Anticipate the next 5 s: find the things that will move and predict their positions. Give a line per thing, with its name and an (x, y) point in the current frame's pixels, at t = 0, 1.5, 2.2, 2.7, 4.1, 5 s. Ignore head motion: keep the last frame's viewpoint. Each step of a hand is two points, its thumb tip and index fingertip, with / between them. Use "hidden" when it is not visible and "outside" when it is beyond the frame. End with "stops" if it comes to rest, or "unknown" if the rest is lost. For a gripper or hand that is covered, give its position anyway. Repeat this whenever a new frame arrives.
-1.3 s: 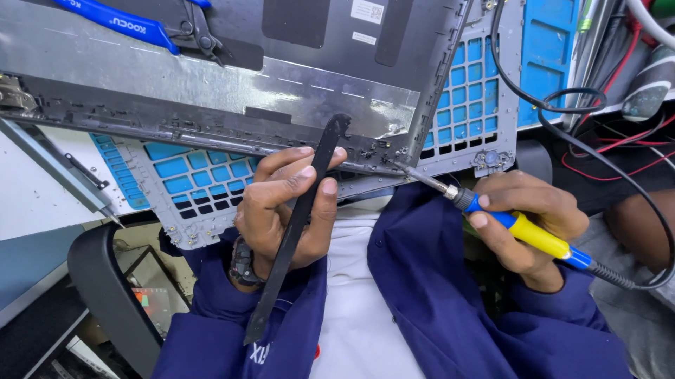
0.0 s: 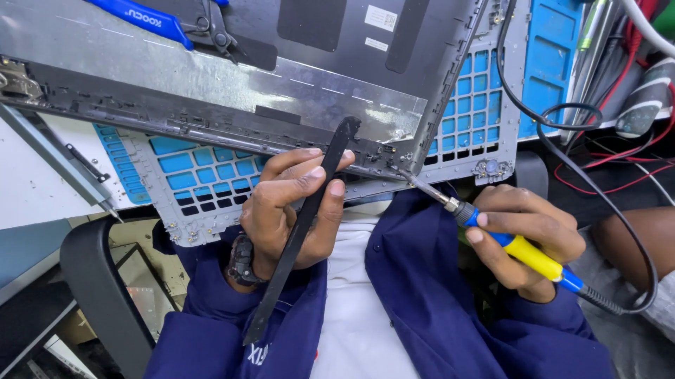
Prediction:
blue and yellow soldering iron: (508, 242) (506, 241) (519, 234) (499, 253) stops
long black plastic strip: (301, 228) (300, 229) (292, 238) stops
dark grey laptop lid cover: (248, 53) (245, 54) (241, 62) (234, 68) (242, 77) (244, 76)
right hand: (469, 228)/(484, 222) (469, 225)/(486, 219) (476, 223)/(503, 211) (471, 235)/(483, 228) (459, 229)/(471, 225) (464, 227)/(471, 221)

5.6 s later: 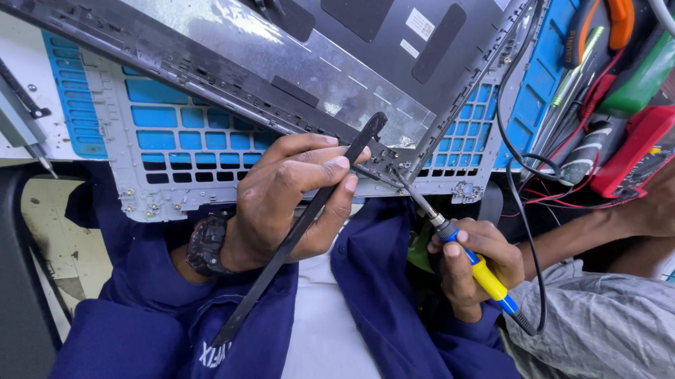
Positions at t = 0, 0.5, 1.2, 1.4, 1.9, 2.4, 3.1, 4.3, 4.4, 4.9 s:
blue and yellow soldering iron: (478, 265) (477, 266) (488, 259) (482, 258) (481, 259) (478, 271) (462, 275) (474, 261) (473, 263) (465, 266)
right hand: (452, 240)/(461, 237) (451, 242)/(464, 239) (455, 240)/(469, 238) (449, 239)/(464, 241) (447, 238)/(463, 241) (456, 246)/(469, 246) (443, 264)/(453, 248) (449, 238)/(465, 236) (448, 243)/(463, 240) (439, 243)/(454, 243)

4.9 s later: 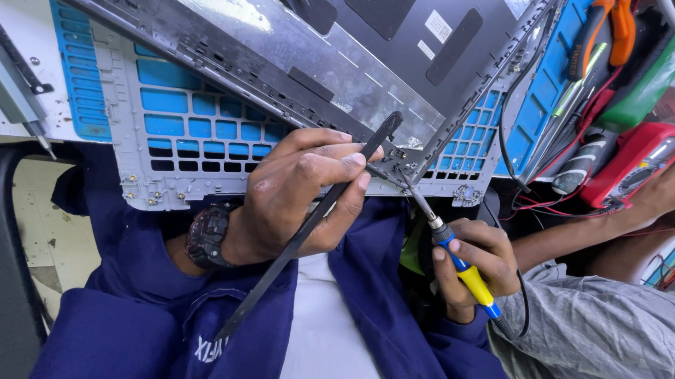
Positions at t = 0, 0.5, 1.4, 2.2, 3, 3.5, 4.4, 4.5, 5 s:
blue and yellow soldering iron: (465, 268) (469, 277) (489, 245) (489, 248) (489, 248) (486, 242) (506, 242) (499, 241) (497, 241)
long black plastic strip: (309, 225) (309, 226) (309, 226) (308, 228) (307, 226) (307, 227) (326, 222) (329, 220) (332, 220)
dark grey laptop lid cover: (314, 37) (316, 36) (315, 38) (313, 40) (313, 39) (313, 42) (340, 24) (346, 17) (347, 19)
right hand: (441, 245)/(456, 246) (445, 252)/(459, 254) (473, 228)/(476, 224) (476, 230)/(476, 225) (478, 232)/(479, 229) (466, 233)/(473, 224) (472, 231)/(485, 222) (466, 229)/(477, 222) (467, 227)/(476, 221)

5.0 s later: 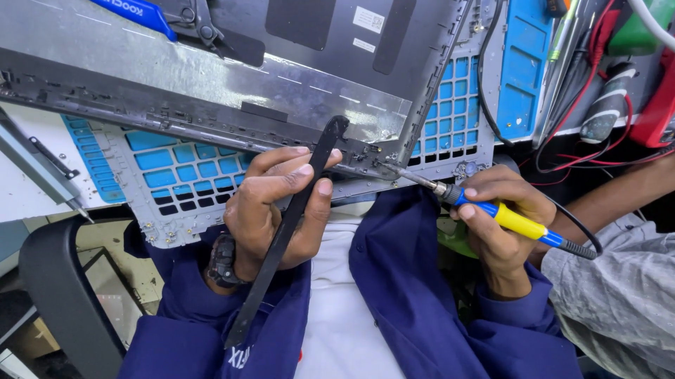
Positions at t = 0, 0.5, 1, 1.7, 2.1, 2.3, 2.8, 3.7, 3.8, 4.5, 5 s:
blue and yellow soldering iron: (498, 214) (501, 221) (522, 218) (562, 224) (575, 207) (562, 208) (541, 202) (612, 206) (579, 178) (503, 158) (497, 157)
long black plastic strip: (286, 230) (287, 230) (305, 233) (348, 215) (338, 224) (336, 238) (325, 255) (312, 227) (308, 227) (296, 231) (294, 231)
dark grey laptop lid cover: (244, 52) (246, 52) (242, 19) outside outside outside outside (223, 29) (223, 35) (220, 53) (220, 56)
left hand: (326, 183)/(305, 183) (327, 183)/(306, 183) (333, 185)/(336, 187) (370, 164)/(376, 162) (366, 184)/(365, 187) (365, 195)/(360, 202) (347, 206)/(351, 213) (333, 172)/(346, 172) (330, 174)/(343, 174) (322, 173)/(326, 180) (319, 172)/(325, 180)
right hand: (461, 206)/(472, 197) (464, 207)/(475, 200) (523, 227)/(484, 196) (551, 243)/(513, 211) (577, 221)/(553, 181) (573, 224)/(539, 182) (555, 220)/(524, 181) (611, 226)/(575, 185) (590, 190)/(548, 155) (479, 155)/(468, 156) (472, 152)/(463, 154)

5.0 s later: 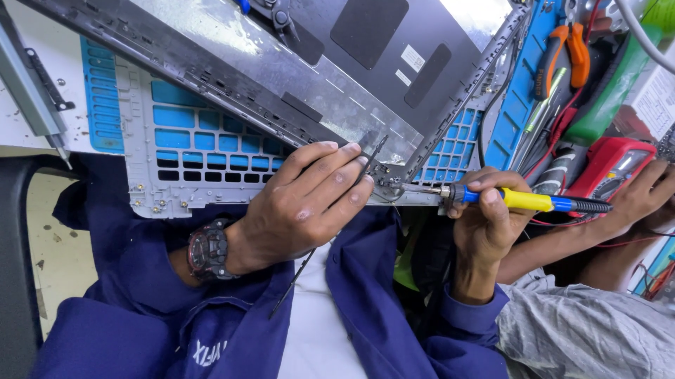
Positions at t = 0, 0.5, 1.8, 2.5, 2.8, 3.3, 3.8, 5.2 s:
blue and yellow soldering iron: (504, 197) (504, 197) (502, 197) (505, 196) (507, 196) (514, 240) (497, 235) (496, 234)
right hand: (484, 188)/(474, 188) (488, 186)/(477, 188) (487, 185)/(474, 188) (489, 184)/(476, 187) (493, 184)/(480, 187) (481, 220)/(500, 218) (465, 210)/(476, 214) (465, 208)/(474, 216)

